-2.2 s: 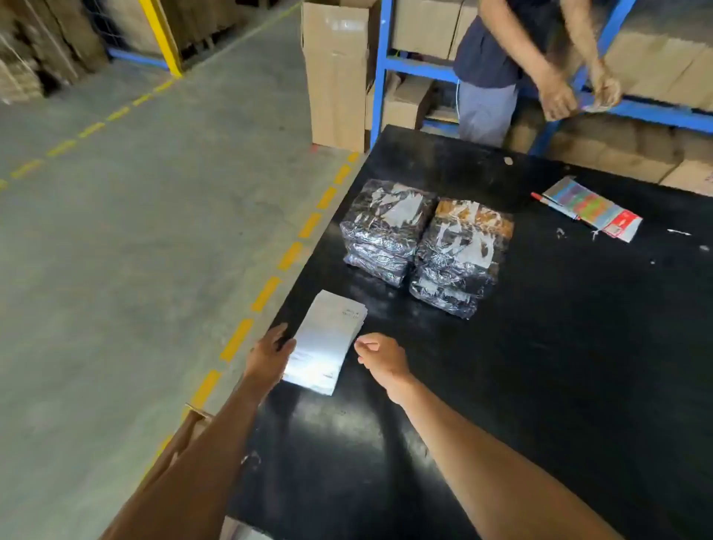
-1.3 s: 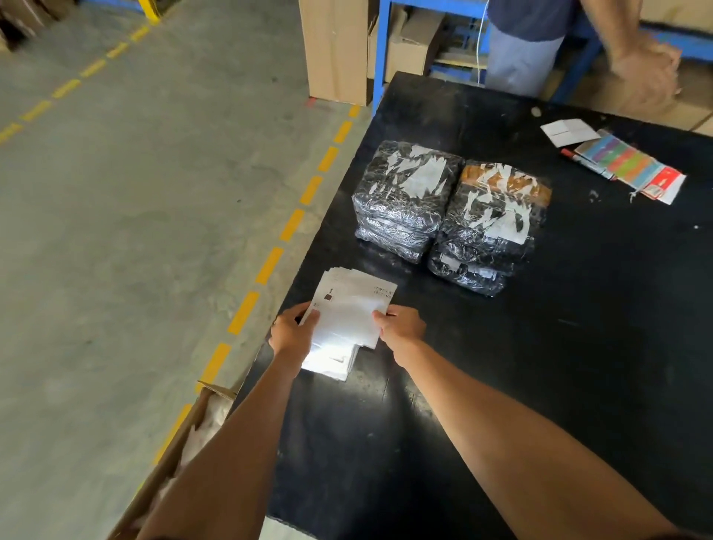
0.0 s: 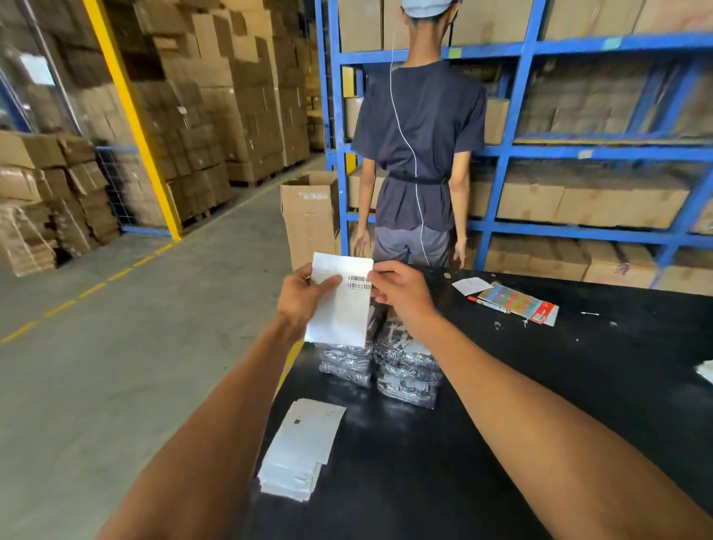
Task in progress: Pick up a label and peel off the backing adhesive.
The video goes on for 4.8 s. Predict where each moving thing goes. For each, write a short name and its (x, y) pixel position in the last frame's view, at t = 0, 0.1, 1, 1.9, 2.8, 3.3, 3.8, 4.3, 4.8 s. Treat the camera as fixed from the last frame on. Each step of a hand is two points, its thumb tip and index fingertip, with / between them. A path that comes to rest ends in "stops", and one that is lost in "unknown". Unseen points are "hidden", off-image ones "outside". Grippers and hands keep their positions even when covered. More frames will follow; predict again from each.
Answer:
white shipping label: (340, 299) (338, 292) (353, 283) (360, 292) (388, 297) (378, 275) (389, 267) (386, 288) (357, 323)
translucent label backing sheet: hidden hidden hidden hidden hidden hidden hidden (433, 323) (368, 453)
left hand: (340, 281)/(335, 276) (341, 273)/(333, 266) (356, 266)/(351, 259) (366, 271)/(352, 256) (374, 257)/(375, 258) (369, 257)/(371, 259) (373, 259)/(374, 260) (360, 277)/(358, 279) (336, 309)/(335, 311)
right hand: (370, 279)/(369, 273) (370, 273)/(369, 267) (390, 265)/(385, 268) (386, 264)/(381, 266) (380, 266)/(376, 270) (386, 249)/(381, 253) (403, 265)/(405, 264) (458, 341)/(447, 331) (397, 444)/(379, 444)

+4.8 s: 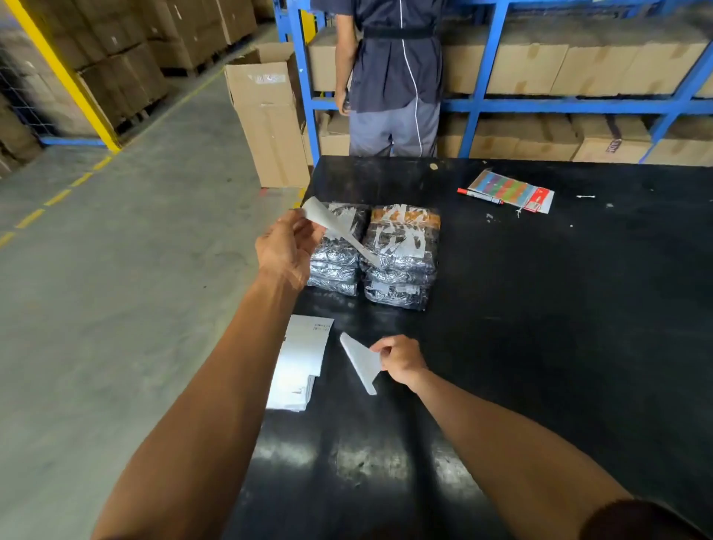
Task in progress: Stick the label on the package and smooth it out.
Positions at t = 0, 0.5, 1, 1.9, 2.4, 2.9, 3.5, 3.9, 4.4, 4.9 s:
white shipping label: (338, 229) (335, 240) (400, 237) (404, 217) (403, 219) (403, 220) (406, 231) (405, 229) (401, 225) (423, 228)
translucent label backing sheet: (361, 361) (428, 361) stops
black wrapped package with brown tape: (402, 239) (402, 239) (402, 239) (402, 239) (402, 239) (402, 239) (402, 239) (402, 239) (402, 233) (422, 236)
left hand: (309, 214)/(308, 217) (311, 235)/(314, 234) (351, 197)/(370, 208) (379, 220)/(381, 219) (377, 226)/(380, 221) (386, 235)/(372, 209) (403, 213)/(406, 201) (407, 219)/(399, 199) (390, 260)/(382, 211) (405, 239)/(389, 208)
right hand: (391, 352)/(372, 353) (399, 284)/(401, 256) (416, 235)/(416, 228) (420, 224)/(426, 217) (419, 226)/(424, 220) (420, 229)/(435, 213) (422, 212)/(418, 204) (416, 217)/(425, 205) (414, 227)/(428, 243) (437, 230)/(434, 243)

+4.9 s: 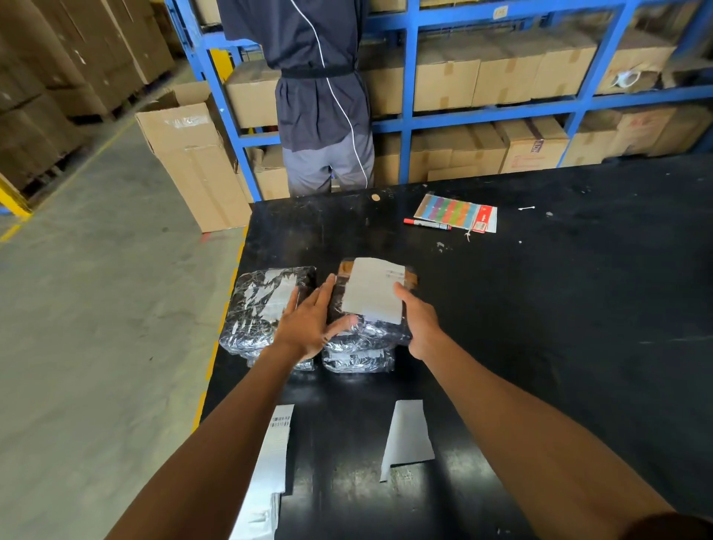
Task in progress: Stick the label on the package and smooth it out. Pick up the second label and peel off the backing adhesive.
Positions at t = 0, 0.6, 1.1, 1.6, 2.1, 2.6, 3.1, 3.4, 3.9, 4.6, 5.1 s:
white shipping label: (373, 291) (465, 352) (458, 344) stops
black wrapped package with brown tape: (373, 302) (461, 362) (454, 355) (463, 348) stops
white shipping label: (274, 448) (274, 448) (274, 448) (274, 448) (235, 465) (269, 443) (280, 411) (261, 400) (253, 392) (241, 399) (245, 404)
left hand: (354, 313)/(331, 273) (382, 339)/(371, 307) (376, 343)/(373, 310) (258, 434)/(264, 418) (233, 467)/(215, 444) (239, 418)/(229, 412) (288, 355)/(287, 344) (279, 317)/(277, 315) (277, 303)/(270, 305) (267, 300)/(269, 314) (277, 305)/(274, 312)
right hand: (389, 289)/(389, 300) (480, 351)/(478, 346) (475, 339)/(491, 334) (317, 423)/(308, 419) (275, 442)/(287, 435) (300, 410)/(292, 397) (314, 334)/(314, 329) (308, 310)/(307, 302) (306, 308)/(301, 300) (302, 313)/(292, 315) (299, 318)/(291, 321)

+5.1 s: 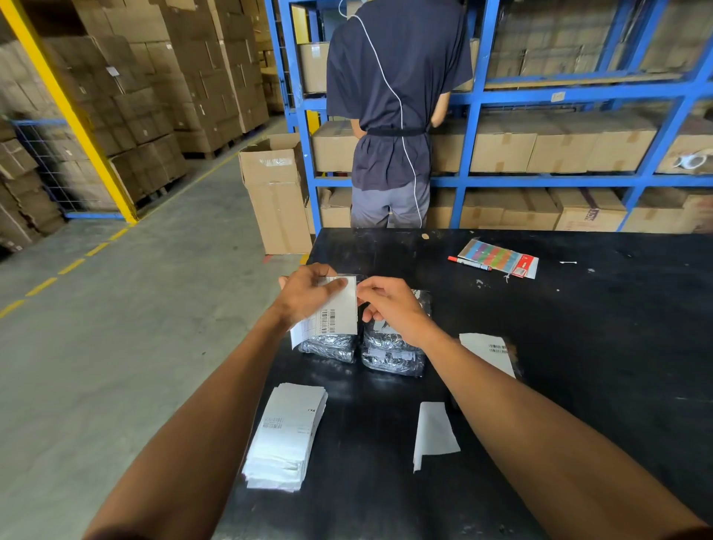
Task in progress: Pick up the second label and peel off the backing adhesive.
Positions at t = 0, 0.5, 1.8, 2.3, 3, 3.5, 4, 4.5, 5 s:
white shipping label: (329, 310) (331, 309) (365, 304) (348, 289) (360, 292) (362, 287) (356, 278) (351, 300) (342, 310)
translucent label backing sheet: hidden hidden hidden hidden hidden hidden (391, 281) (417, 337) (401, 461)
left hand: (344, 279)/(340, 286) (345, 278)/(343, 286) (348, 271)/(350, 272) (355, 269)/(358, 267) (351, 271)/(345, 262) (352, 275)/(350, 264) (328, 279)/(323, 264) (313, 285)/(317, 276) (322, 312)/(327, 306)
right hand: (358, 291)/(352, 293) (359, 289)/(351, 294) (361, 284)/(356, 287) (363, 266)/(359, 263) (360, 275)/(360, 272) (364, 275)/(363, 273) (414, 287)/(412, 286) (455, 340)/(440, 333) (430, 434)/(408, 432)

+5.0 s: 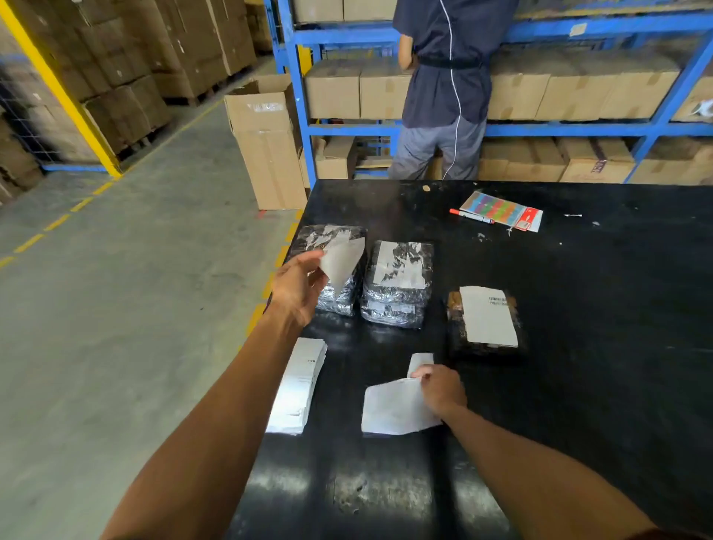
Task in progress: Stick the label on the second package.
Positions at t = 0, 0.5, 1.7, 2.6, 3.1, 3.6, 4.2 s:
white shipping label: (342, 259) (350, 264) (405, 259) (399, 259) (400, 260) (400, 260) (408, 272)
translucent label backing sheet: (399, 406) (371, 436) stops
left hand: (321, 263)/(326, 257) (332, 266)/(338, 255) (386, 258)/(385, 254) (381, 261)/(379, 254) (386, 278)/(379, 256) (387, 277)/(373, 240) (400, 254)/(401, 240)
right hand: (428, 382)/(407, 380) (376, 330)/(383, 305) (417, 259)/(420, 247) (412, 263)/(416, 250) (410, 270)/(420, 245) (410, 273)/(433, 247) (420, 256)/(412, 248)

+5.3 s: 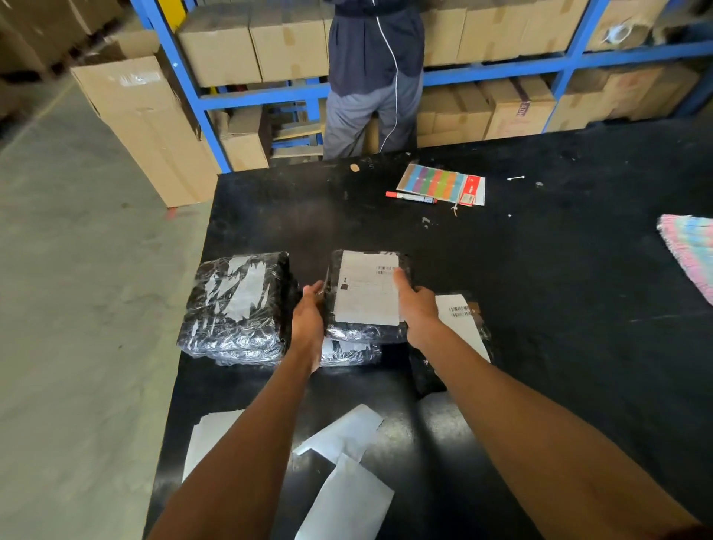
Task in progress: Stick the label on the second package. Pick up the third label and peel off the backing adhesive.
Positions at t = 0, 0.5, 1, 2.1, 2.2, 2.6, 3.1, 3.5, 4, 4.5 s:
white shipping label: (368, 288) (446, 325) (446, 323) (455, 323) stops
black wrapped package: (367, 296) (441, 330) (444, 332) (450, 327) stops
white shipping label: (211, 439) (211, 439) (211, 439) (245, 445) (256, 437) (273, 405) (295, 359) (286, 354) (268, 362) (254, 368)
left hand: (319, 285)/(340, 287) (365, 347)/(358, 312) (356, 365)/(357, 333) (198, 487)/(191, 452) (196, 486)/(193, 452) (202, 423)/(213, 428) (280, 372)/(280, 363) (280, 354)/(277, 347) (268, 346)/(264, 341) (262, 354)/(255, 349)
right hand: (397, 270)/(399, 293) (468, 299)/(464, 316) (472, 302)/(479, 290) (249, 448)/(263, 445) (257, 441)/(268, 445) (276, 425)/(275, 401) (317, 350)/(315, 338) (321, 338)/(320, 327) (329, 331)/(316, 332) (314, 352)/(303, 354)

